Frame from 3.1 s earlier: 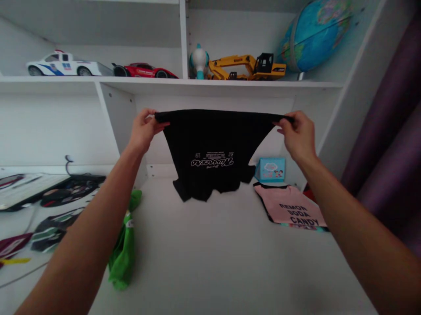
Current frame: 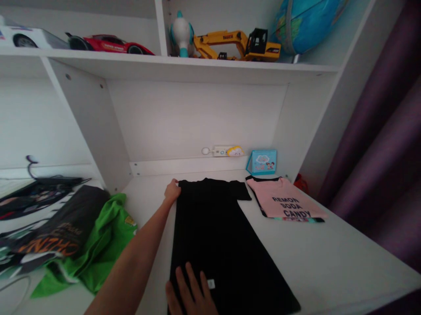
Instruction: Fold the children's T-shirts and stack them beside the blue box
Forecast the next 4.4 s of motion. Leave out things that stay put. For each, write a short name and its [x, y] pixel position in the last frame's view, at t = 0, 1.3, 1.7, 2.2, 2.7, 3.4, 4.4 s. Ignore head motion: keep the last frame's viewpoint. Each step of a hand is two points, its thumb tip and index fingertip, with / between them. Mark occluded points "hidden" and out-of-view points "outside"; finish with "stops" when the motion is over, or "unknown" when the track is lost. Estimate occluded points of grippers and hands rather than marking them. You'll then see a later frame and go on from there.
black T-shirt with white lettering: [217, 232] [213, 233] [204, 236] [204, 238] [203, 237] [202, 228] [203, 228]
left hand: [179, 188]/[179, 183] [193, 192]/[196, 189] [184, 185]/[186, 183] [190, 188]/[192, 188] [189, 194]/[189, 188] [188, 195]/[189, 186] [187, 196]/[185, 187]
right hand: [171, 303]/[166, 285] [237, 181]/[239, 179] [186, 192]/[187, 186] [256, 277]/[254, 264] [230, 244]/[226, 245] [207, 177]/[206, 175] [200, 190]/[201, 183]

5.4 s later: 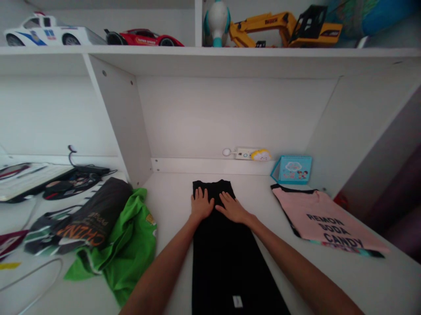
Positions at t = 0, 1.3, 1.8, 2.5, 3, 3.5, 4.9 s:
black T-shirt with white lettering: [225, 241] [226, 253] [236, 267] [223, 233] [222, 232] [222, 230] [239, 224]
left hand: [213, 199]/[206, 189] outside [204, 242]/[204, 240] [200, 201]/[198, 200] [202, 197]/[202, 196] [203, 197]/[201, 198] [219, 245]/[234, 241]
right hand: [216, 208]/[221, 195] outside [273, 245]/[269, 242] [245, 209]/[245, 204] [235, 206]/[233, 198] [243, 202]/[243, 200] [269, 248]/[263, 246]

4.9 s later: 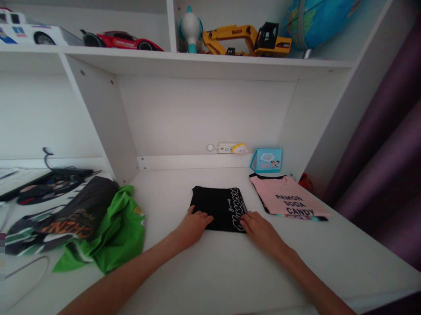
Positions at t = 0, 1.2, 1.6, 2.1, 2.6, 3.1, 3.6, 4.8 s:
black T-shirt with white lettering: [218, 208] [228, 221] [228, 221] [228, 216] [229, 216] [236, 219] [288, 177] [284, 195]
left hand: [201, 226]/[215, 223] [202, 191]/[203, 185] [198, 193]/[199, 190] [209, 198]/[207, 187] [202, 213]/[201, 204] [215, 217]/[213, 206] [266, 181]/[257, 165] [162, 210]/[164, 200]
right hand: [242, 224]/[239, 224] [233, 200]/[234, 191] [237, 191]/[236, 190] [232, 196]/[232, 189] [244, 214]/[245, 211] [246, 213]/[245, 213] [298, 175]/[295, 170] [278, 196]/[277, 191]

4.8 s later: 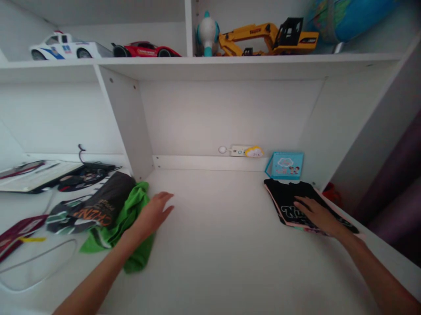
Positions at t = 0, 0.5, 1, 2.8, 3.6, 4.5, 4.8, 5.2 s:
green T-shirt with beer mug print: [128, 225] [133, 230] [168, 211] [211, 220] [221, 247] [219, 249] [213, 242] [207, 238]
left hand: [172, 206]/[175, 197] [143, 216]/[141, 198] [138, 210]/[138, 207] [161, 192]/[157, 198] [174, 235]/[169, 232] [202, 201]/[201, 190] [194, 202]/[191, 190] unknown
right hand: [295, 204]/[294, 199] [164, 237]/[170, 231] [191, 167]/[192, 166] [238, 139]/[237, 137] [260, 267]/[248, 235] [251, 260]/[243, 232] [250, 255]/[241, 230] [252, 194]/[257, 196]

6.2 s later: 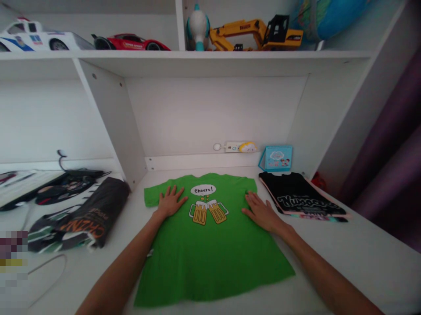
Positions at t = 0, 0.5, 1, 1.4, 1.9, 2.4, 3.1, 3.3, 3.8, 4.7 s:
green T-shirt with beer mug print: [210, 234] [216, 240] [214, 237] [213, 235] [213, 233] [214, 235] [214, 237] [217, 235] [229, 233] [228, 231]
left hand: [187, 198]/[183, 188] [198, 209]/[194, 196] [198, 188]/[197, 181] [200, 188]/[193, 178] [199, 186]/[191, 177] [166, 190]/[161, 185] unknown
right hand: [242, 211]/[244, 197] [254, 243]/[250, 223] [219, 183]/[216, 180] [215, 185]/[218, 176] [213, 211]/[216, 196] [245, 243]/[240, 228] outside/[144, 295] [175, 277]/[167, 270] [211, 289]/[205, 277] [189, 289]/[185, 277]

